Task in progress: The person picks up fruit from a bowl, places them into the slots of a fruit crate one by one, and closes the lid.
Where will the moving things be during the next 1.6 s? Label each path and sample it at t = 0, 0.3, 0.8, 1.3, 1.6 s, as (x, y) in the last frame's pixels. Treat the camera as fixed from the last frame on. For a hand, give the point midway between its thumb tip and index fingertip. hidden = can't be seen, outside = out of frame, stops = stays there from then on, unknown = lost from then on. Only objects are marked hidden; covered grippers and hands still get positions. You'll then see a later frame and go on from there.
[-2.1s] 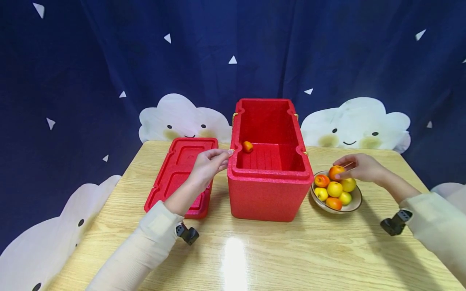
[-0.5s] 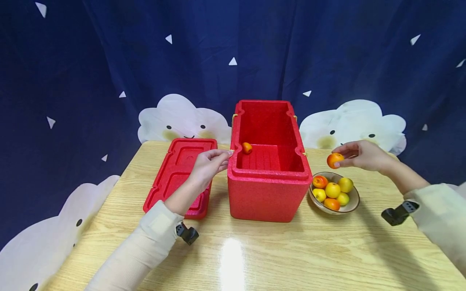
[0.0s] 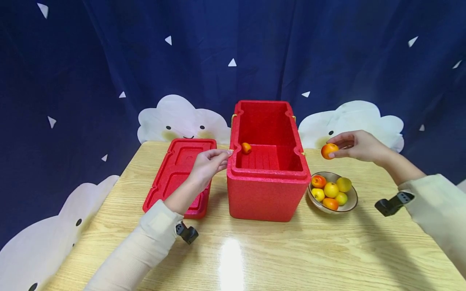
orange-red fruit: (330, 151) (325, 146) (319, 135) (312, 126) (306, 122)
right hand: (330, 150) (325, 145) (320, 135) (313, 125) (308, 121)

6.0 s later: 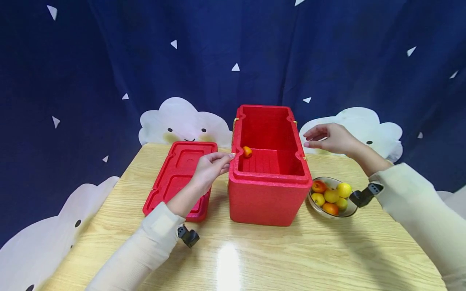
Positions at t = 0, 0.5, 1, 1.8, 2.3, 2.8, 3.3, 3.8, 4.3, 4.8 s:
red and yellow fruit: (319, 187) (319, 187) (318, 186) (319, 186) (321, 184) (322, 179) (321, 172) (319, 164) (317, 154) (314, 145)
right hand: (306, 142) (315, 167) (318, 185) (318, 186) (320, 183) (321, 179) (321, 172) (320, 163) (318, 152) (315, 144)

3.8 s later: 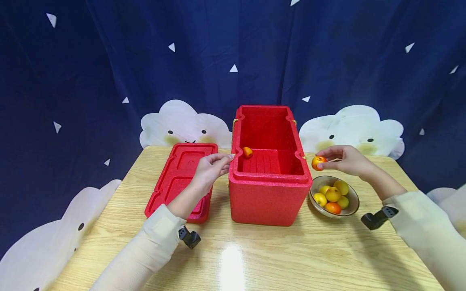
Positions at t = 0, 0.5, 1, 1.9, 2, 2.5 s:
red and yellow fruit: (319, 163) (316, 153) (313, 144) (308, 129) (306, 126) (295, 115)
right hand: (320, 162) (318, 151) (314, 143) (307, 127) (305, 124) (295, 114)

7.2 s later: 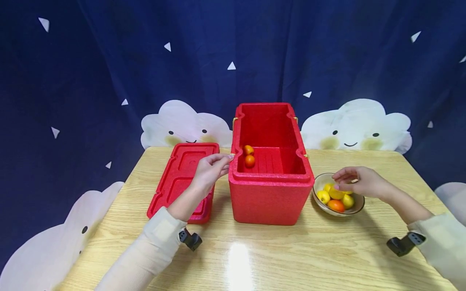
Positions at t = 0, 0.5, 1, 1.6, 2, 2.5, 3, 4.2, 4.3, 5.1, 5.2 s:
yellow lemon: (336, 192) (336, 191) (337, 189) (333, 186) (329, 180) (324, 171) (323, 163) (319, 140) (317, 137) (295, 118) (291, 116)
right hand: (334, 184) (335, 191) (335, 189) (334, 184) (330, 178) (326, 169) (325, 161) (323, 138) (321, 136) (297, 115) (296, 114)

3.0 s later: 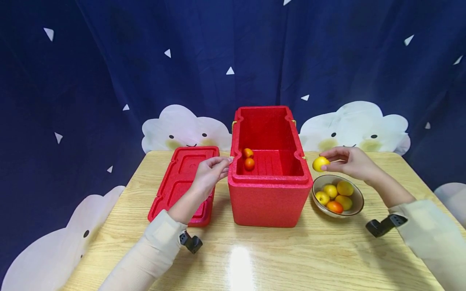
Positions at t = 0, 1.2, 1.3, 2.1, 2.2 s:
yellow lemon: (321, 164) (317, 142) (315, 139) (292, 120) (289, 118)
right hand: (323, 162) (320, 140) (319, 137) (295, 118) (293, 116)

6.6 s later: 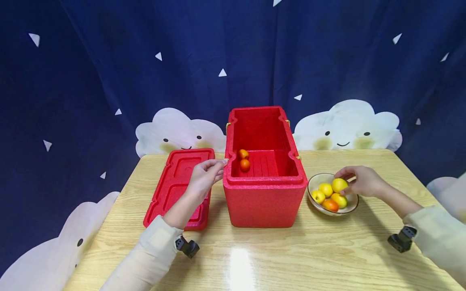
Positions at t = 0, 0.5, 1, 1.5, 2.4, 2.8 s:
yellow lemon: (339, 185) (340, 186) (339, 184) (336, 177) (324, 164) (320, 162)
right hand: (339, 186) (339, 187) (338, 185) (336, 178) (324, 165) (320, 162)

